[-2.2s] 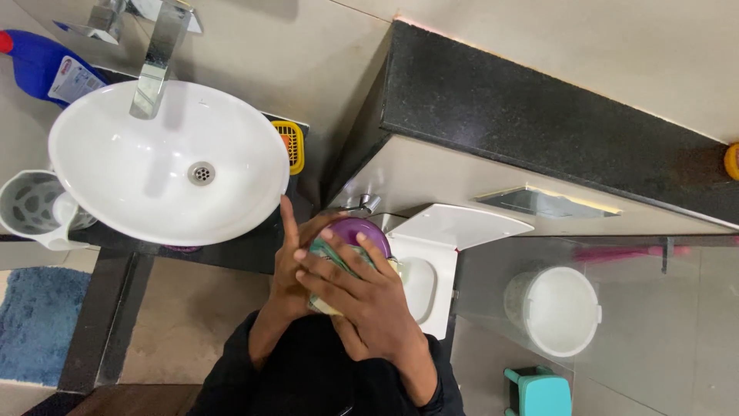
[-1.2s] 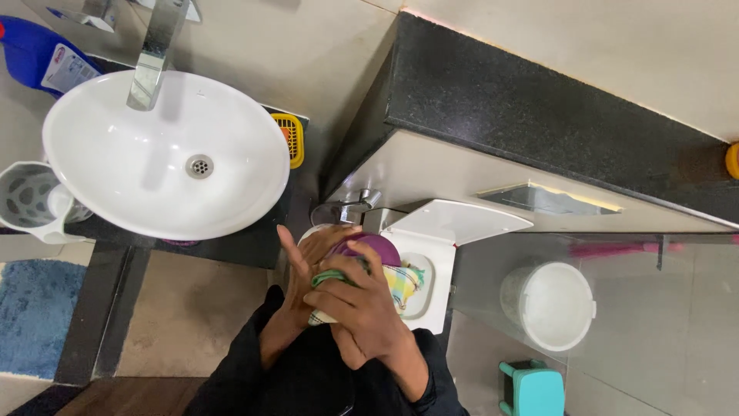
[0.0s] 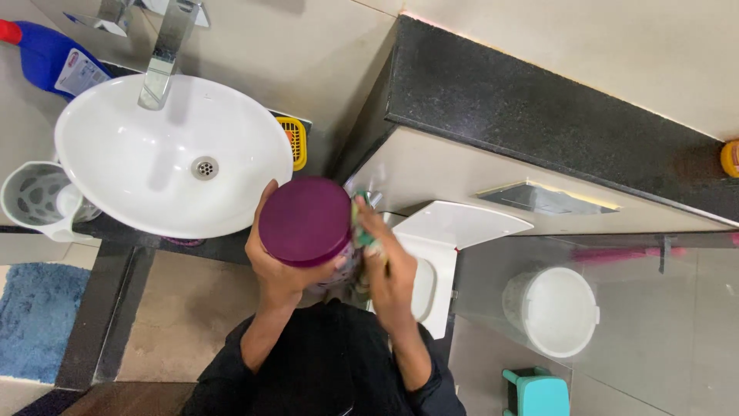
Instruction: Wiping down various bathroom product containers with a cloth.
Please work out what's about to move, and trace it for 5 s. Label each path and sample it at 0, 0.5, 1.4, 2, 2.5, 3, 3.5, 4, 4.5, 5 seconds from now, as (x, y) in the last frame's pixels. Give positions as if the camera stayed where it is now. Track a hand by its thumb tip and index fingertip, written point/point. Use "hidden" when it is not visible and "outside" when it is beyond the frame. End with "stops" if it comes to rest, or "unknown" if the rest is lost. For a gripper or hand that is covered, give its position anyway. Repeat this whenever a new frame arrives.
floral plastic jar with purple lid: (308, 229) (308, 224) (342, 243) (331, 241) (324, 248) (282, 206) (326, 222) (294, 198) (320, 215) (285, 200)
green and yellow checked cloth: (364, 237) (362, 235) (391, 232) (389, 261) (377, 263) (360, 235) (366, 276) (356, 227) (350, 293) (359, 276)
left hand: (341, 255)/(272, 184) (337, 252)/(284, 181) (369, 275)/(321, 192) (347, 277)/(314, 192) (345, 286)/(311, 196) (297, 257)/(258, 160) (352, 271)/(302, 168) (325, 246)/(262, 173) (358, 272)/(281, 156) (336, 228)/(278, 154)
right hand: (376, 241)/(366, 215) (361, 246)/(347, 232) (404, 244)/(391, 212) (402, 252)/(380, 241) (397, 229)/(374, 200) (326, 283)/(332, 246) (407, 248)/(371, 172) (304, 307)/(329, 240) (394, 202)/(359, 190) (394, 218)/(362, 218)

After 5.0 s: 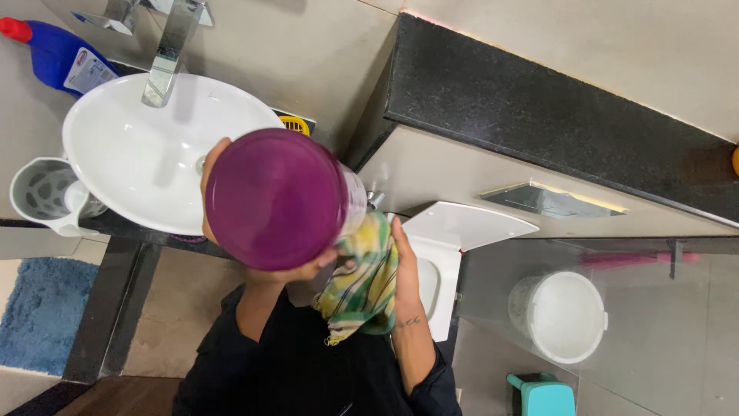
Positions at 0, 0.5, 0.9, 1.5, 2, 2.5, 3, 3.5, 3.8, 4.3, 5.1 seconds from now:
floral plastic jar with purple lid: (283, 201) (321, 218) (308, 192) (332, 227) (312, 224) (330, 230) (311, 257) (364, 221) (342, 197) (330, 198) (347, 211)
green and yellow checked cloth: (360, 277) (348, 302) (398, 241) (380, 274) (371, 258) (382, 261) (372, 289) (357, 314) (401, 249) (347, 271) (356, 305)
left hand: (334, 229)/(277, 154) (348, 248)/(271, 159) (356, 232)/(264, 144) (351, 288)/(309, 169) (336, 291)/(294, 165) (354, 286)/(311, 174) (288, 289)/(340, 183) (303, 230)/(322, 142) (335, 243)/(308, 175) (353, 254)/(312, 181) (366, 268)/(327, 188)
right hand: (396, 218)/(364, 219) (393, 236)/(373, 219) (443, 250)/(421, 205) (373, 305)/(392, 225) (384, 293)/(375, 204) (352, 294)/(394, 198) (397, 260)/(347, 221) (379, 297)/(378, 210) (343, 283)/(398, 194) (328, 285)/(380, 233) (390, 230)/(378, 215)

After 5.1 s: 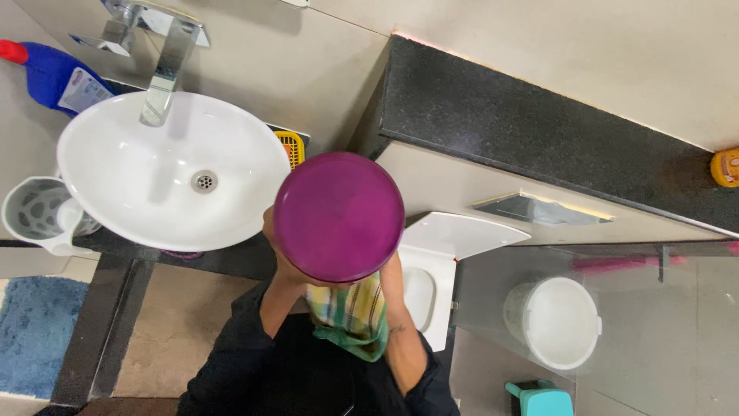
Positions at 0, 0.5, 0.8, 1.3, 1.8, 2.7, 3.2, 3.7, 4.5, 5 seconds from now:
floral plastic jar with purple lid: (339, 217) (322, 208) (329, 224) (320, 217) (328, 266) (308, 236) (274, 225) (329, 306) (338, 272) (342, 291)
green and yellow checked cloth: (350, 312) (374, 271) (362, 276) (364, 256) (367, 213) (368, 255) (343, 254) (357, 233) (397, 239) (374, 226)
left hand: (359, 273)/(320, 196) (339, 264)/(279, 198) (336, 283)/(304, 201) (341, 265)/(295, 208) (310, 284)/(288, 219) (310, 295)/(304, 230) (279, 277)/(291, 220) (319, 261)/(325, 220) (347, 355)/(331, 236) (352, 263)/(339, 225)
right hand: (383, 235)/(370, 221) (418, 265)/(419, 220) (334, 299)/(389, 205) (325, 325)/(383, 232) (403, 264)/(368, 197) (390, 281)/(412, 244) (304, 348)/(322, 272) (357, 358)/(364, 232) (320, 309)/(401, 250) (417, 306)/(378, 226)

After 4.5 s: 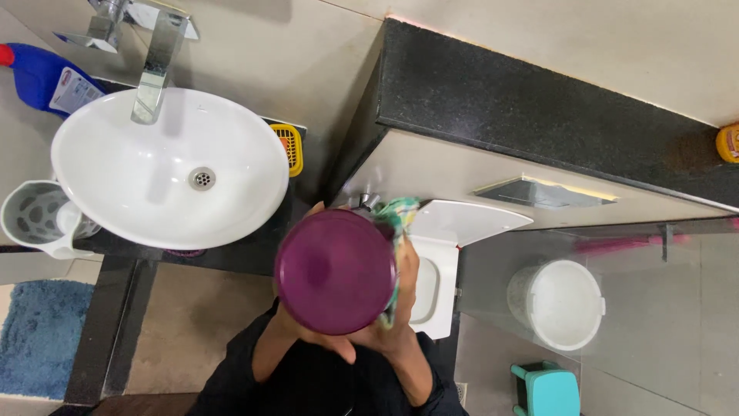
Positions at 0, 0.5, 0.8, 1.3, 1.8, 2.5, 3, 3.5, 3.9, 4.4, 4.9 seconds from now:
floral plastic jar with purple lid: (336, 272) (341, 290) (324, 288) (326, 242) (320, 238) (364, 269) (353, 242) (315, 243) (293, 235) (299, 242) (324, 260)
green and yellow checked cloth: (396, 237) (373, 224) (358, 215) (418, 246) (346, 262) (262, 304) (411, 254) (375, 267) (352, 238) (356, 256) (365, 266)
left hand: (347, 355)/(328, 235) (351, 261)/(337, 223) (351, 259)/(331, 219) (355, 280)/(305, 196) (345, 268)/(308, 206) (355, 339)/(345, 212) (360, 279)/(301, 192) (284, 248)/(275, 200) (257, 243)/(256, 205) (265, 256)/(255, 202) (319, 303)/(313, 246)
right hand: (319, 308)/(400, 248) (417, 305)/(377, 223) (398, 240)/(345, 230) (462, 258)/(436, 226) (356, 350)/(341, 308) (387, 240)/(360, 229) (402, 240)/(389, 233) (395, 280)/(375, 237) (358, 241)/(351, 200) (388, 282)/(361, 236) (402, 224)/(368, 193)

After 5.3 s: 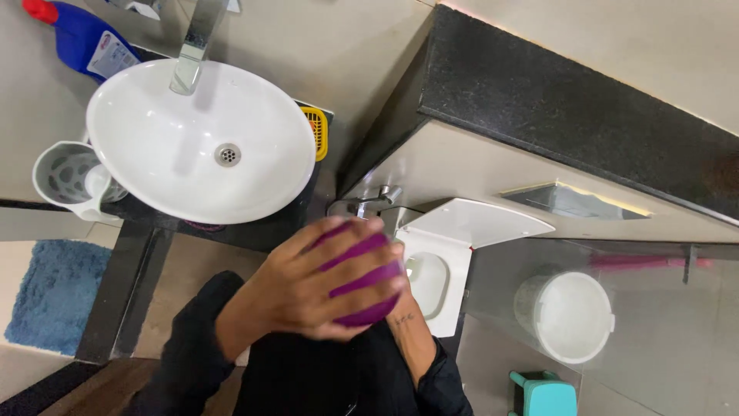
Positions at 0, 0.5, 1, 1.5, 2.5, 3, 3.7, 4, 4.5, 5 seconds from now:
floral plastic jar with purple lid: (356, 273) (349, 287) (353, 262) (342, 267) (354, 289) (370, 321) (341, 262) (353, 265) (361, 266) (329, 235)
green and yellow checked cloth: (394, 257) (402, 248) (432, 236) (363, 221) (375, 246) (385, 253) (389, 250) (414, 278) (404, 234) (389, 271)
left hand: (370, 327)/(401, 283) (365, 280)/(334, 228) (369, 292)/(328, 211) (361, 284)/(331, 219) (361, 317)/(336, 220) (333, 349)/(357, 243) (340, 316)/(346, 222) (351, 309)/(346, 219) (361, 306)/(348, 221) (342, 284)/(320, 198)
right hand: (396, 241)/(351, 231) (392, 244)/(380, 259) (419, 310)/(419, 264) (346, 264)/(347, 218) (381, 278)/(364, 252) (367, 247)/(379, 232) (374, 300)/(372, 289) (403, 264)/(402, 248) (396, 238)/(383, 214) (413, 292)/(394, 233)

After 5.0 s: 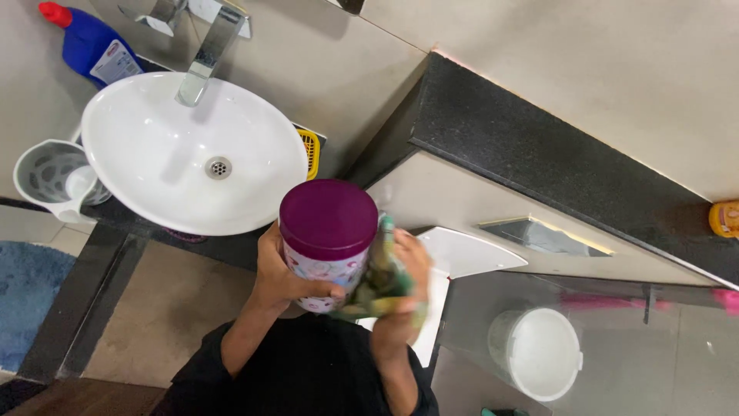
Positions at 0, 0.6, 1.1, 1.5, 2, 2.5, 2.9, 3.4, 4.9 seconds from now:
floral plastic jar with purple lid: (327, 243) (300, 216) (307, 225) (306, 232) (319, 239) (319, 224) (313, 219) (361, 255) (330, 224)
green and yellow checked cloth: (383, 280) (399, 275) (345, 252) (360, 235) (376, 234) (352, 270) (350, 256) (410, 250) (362, 296)
left hand: (337, 291)/(320, 207) (319, 274)/(295, 194) (326, 268)/(310, 212) (326, 273)/(303, 205) (332, 287)/(309, 207) (326, 268)/(312, 205) (320, 261)/(311, 198) (347, 318)/(352, 219) (338, 279)/(305, 203)
right hand: (407, 299)/(389, 244) (450, 263)/(427, 243) (329, 292)/(335, 241) (352, 257)/(356, 216) (371, 255)/(373, 205) (327, 322)/(322, 276) (335, 310)/(330, 277) (421, 302)/(435, 223) (324, 331)/(362, 258)

